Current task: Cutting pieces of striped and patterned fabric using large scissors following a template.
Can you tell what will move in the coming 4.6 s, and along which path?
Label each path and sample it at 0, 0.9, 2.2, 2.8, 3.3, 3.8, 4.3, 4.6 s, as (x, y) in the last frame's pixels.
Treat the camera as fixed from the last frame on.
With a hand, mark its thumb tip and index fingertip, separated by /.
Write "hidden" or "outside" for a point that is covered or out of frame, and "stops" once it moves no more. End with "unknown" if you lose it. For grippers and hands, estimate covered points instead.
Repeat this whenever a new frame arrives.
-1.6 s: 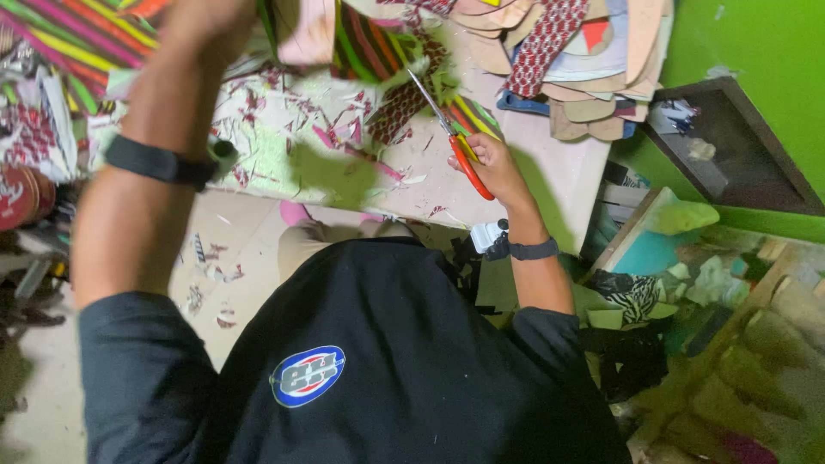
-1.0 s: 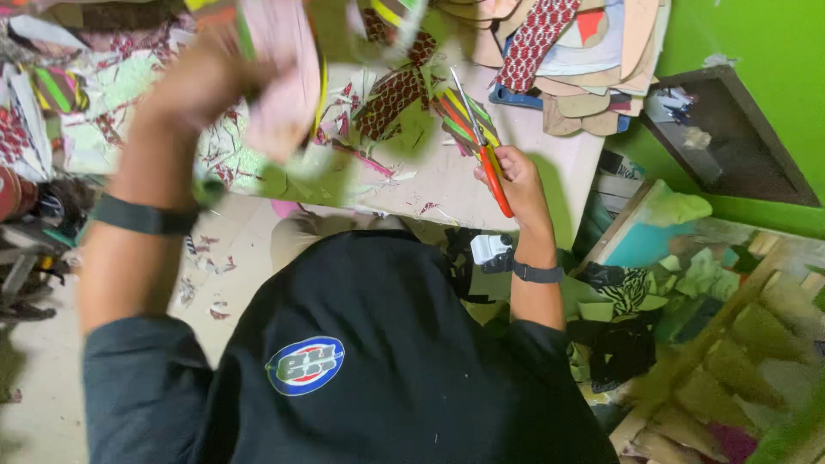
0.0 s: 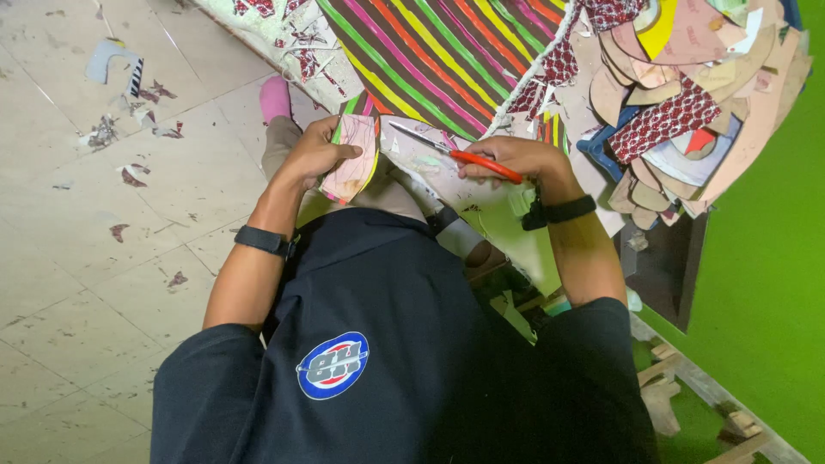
orange-handled scissors: (456, 153) (430, 127) (422, 118) (417, 120) (416, 123) (408, 121) (402, 119) (412, 107)
large multicolored striped fabric: (445, 54) outside outside outside outside outside outside (233, 35)
right hand: (464, 175)/(460, 171) (445, 144)/(441, 149) (453, 126)/(434, 143) (446, 133)/(417, 134) (435, 147)/(428, 142) (426, 146)/(423, 140) (429, 143)/(415, 142) (431, 143)/(419, 131)

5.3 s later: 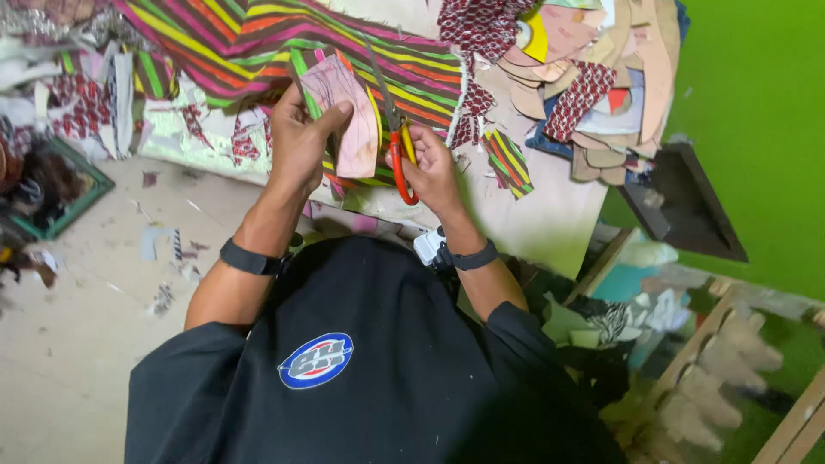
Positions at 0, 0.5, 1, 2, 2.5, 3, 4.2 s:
orange-handled scissors: (393, 129) (363, 133) (349, 115) (351, 133) (390, 165) (416, 172) (451, 194)
pink template with striped fabric piece: (343, 113) (294, 109) (269, 107) (273, 125) (329, 146) (359, 149) (337, 106)
left hand: (347, 108)/(337, 79) (289, 106)/(271, 74) (278, 113)/(283, 91) (272, 121)/(276, 106) (341, 163)/(343, 139) (381, 175)/(377, 146) (365, 124)/(355, 99)
right hand: (392, 157)/(398, 136) (335, 156)/(354, 143) (326, 149)/(346, 122) (324, 158)/(343, 142) (363, 182)/(381, 173) (391, 190)/(414, 167) (431, 208)/(441, 192)

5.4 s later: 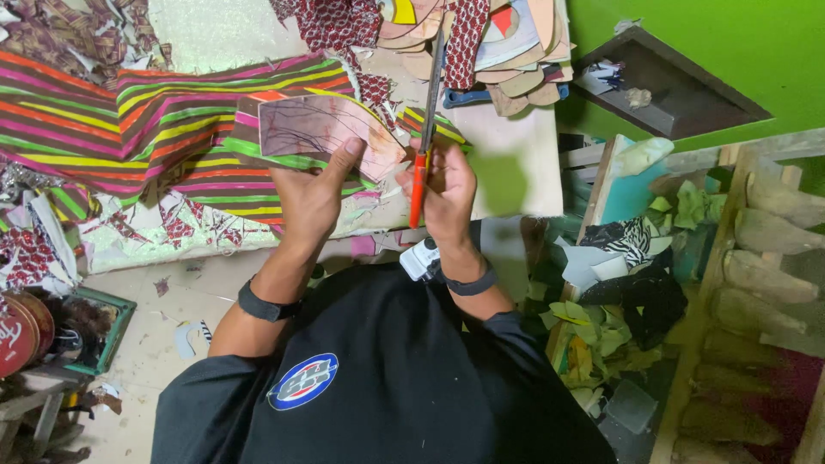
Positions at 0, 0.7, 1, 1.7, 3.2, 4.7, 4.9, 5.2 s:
orange-handled scissors: (424, 147) (432, 148) (428, 153) (452, 148) (423, 120) (404, 132) (388, 155) (378, 165)
pink template with striped fabric piece: (329, 134) (331, 153) (334, 149) (360, 194) (336, 139) (225, 127) (217, 117) (206, 98)
left hand: (356, 142)/(334, 120) (330, 147)/(330, 139) (330, 140)/(333, 130) (368, 178)/(374, 177) (364, 156)/(348, 127) (269, 125)/(259, 119) (264, 116)/(247, 107) (262, 97)/(247, 90)
right hand: (407, 175)/(418, 143) (397, 174)/(414, 152) (395, 180)/(409, 158) (418, 176)/(436, 142) (389, 133)/(413, 119) (406, 167)/(396, 158) (397, 183)/(379, 174) (374, 210)/(360, 167)

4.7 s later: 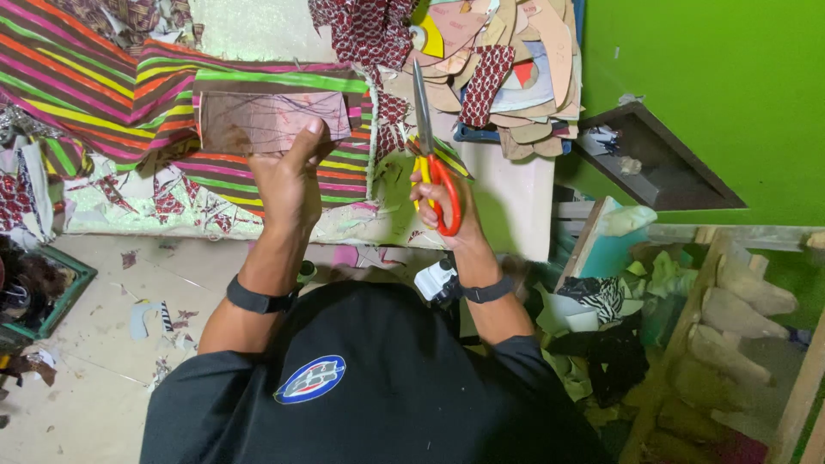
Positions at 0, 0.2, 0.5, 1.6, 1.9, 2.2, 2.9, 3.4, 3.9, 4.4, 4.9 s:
orange-handled scissors: (429, 156) (416, 173) (409, 180) (389, 177) (386, 176) (387, 176) (388, 179) (389, 179) stops
pink template with striped fabric piece: (272, 116) (272, 105) (271, 85) (302, 100) (302, 99) (301, 103) (305, 108) (309, 111) (314, 116) (317, 119) (324, 123)
left hand: (314, 123)/(305, 116) (317, 114)/(301, 102) (323, 96)/(309, 86) (342, 106)/(324, 93) (342, 105)/(321, 93) (342, 109)/(323, 100) (342, 112)/(332, 111) (345, 117)/(334, 112) (349, 122)/(330, 112) (352, 123)/(340, 117) (359, 131)/(344, 120)
right hand: (425, 188)/(416, 178) (421, 200)/(402, 190) (400, 220)/(388, 179) (377, 220)/(372, 195) (377, 211)/(378, 194) (375, 211)/(378, 197) (367, 230)/(384, 193) (366, 223)/(384, 199) (371, 227)/(389, 201) (383, 231)/(389, 203) (382, 237)/(385, 198)

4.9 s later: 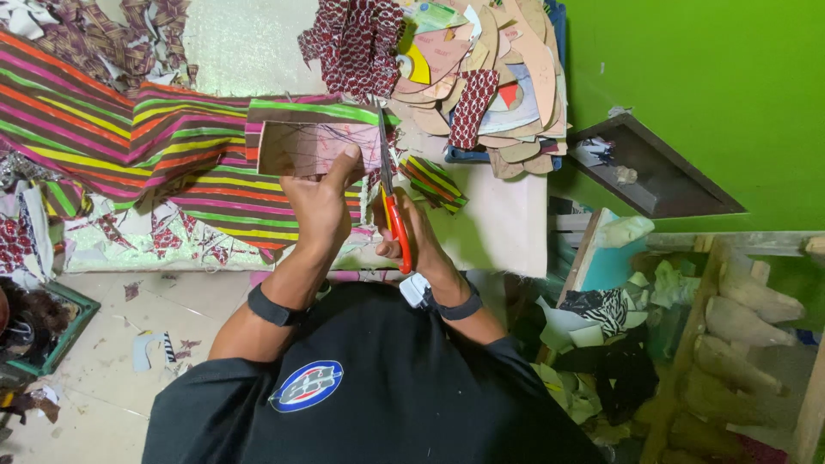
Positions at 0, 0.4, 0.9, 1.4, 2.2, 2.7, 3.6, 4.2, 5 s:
orange-handled scissors: (389, 193) (391, 192) (391, 191) (392, 190) (392, 196) (466, 169) (421, 150) (417, 160) (418, 171)
pink template with striped fabric piece: (318, 143) (323, 144) (325, 148) (327, 148) (317, 145) (337, 148) (371, 142) (374, 148) (374, 162)
left hand: (353, 149)/(338, 139) (356, 152)/(344, 147) (358, 156)/(347, 149) (359, 157)/(343, 143) (352, 157)/(340, 145) (361, 182)/(355, 146) (375, 167)/(375, 148) (378, 181)/(377, 157) (376, 184)/(374, 165)
right hand: (377, 250)/(380, 212) (380, 245)/(380, 214) (384, 247)/(379, 208) (392, 251)/(377, 204) (393, 257)/(382, 211) (438, 193)/(442, 176) (390, 170)/(406, 159) (390, 181)/(404, 170) (394, 189)/(403, 180)

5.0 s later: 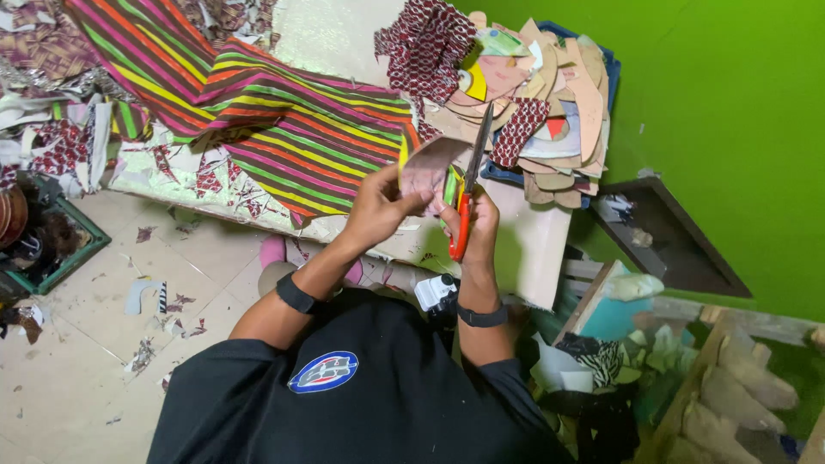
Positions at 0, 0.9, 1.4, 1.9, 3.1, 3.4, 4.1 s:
orange-handled scissors: (468, 191) (443, 269) (434, 272) (435, 277) (429, 274) (424, 273) (421, 272)
pink template with striped fabric piece: (429, 174) (383, 137) (399, 148) (424, 168) (411, 170) (405, 170) (405, 175)
left hand: (428, 195)/(429, 177) (393, 166)/(388, 143) (409, 181)/(406, 156) (424, 200)/(425, 179) (415, 199)/(415, 179) (411, 199)/(409, 179) (410, 203)/(409, 182)
right hand: (441, 203)/(451, 196) (442, 292)/(431, 272) (444, 308)/(413, 285) (441, 290)/(418, 283) (436, 308)/(409, 286) (428, 305)/(408, 291) (422, 295)/(407, 287)

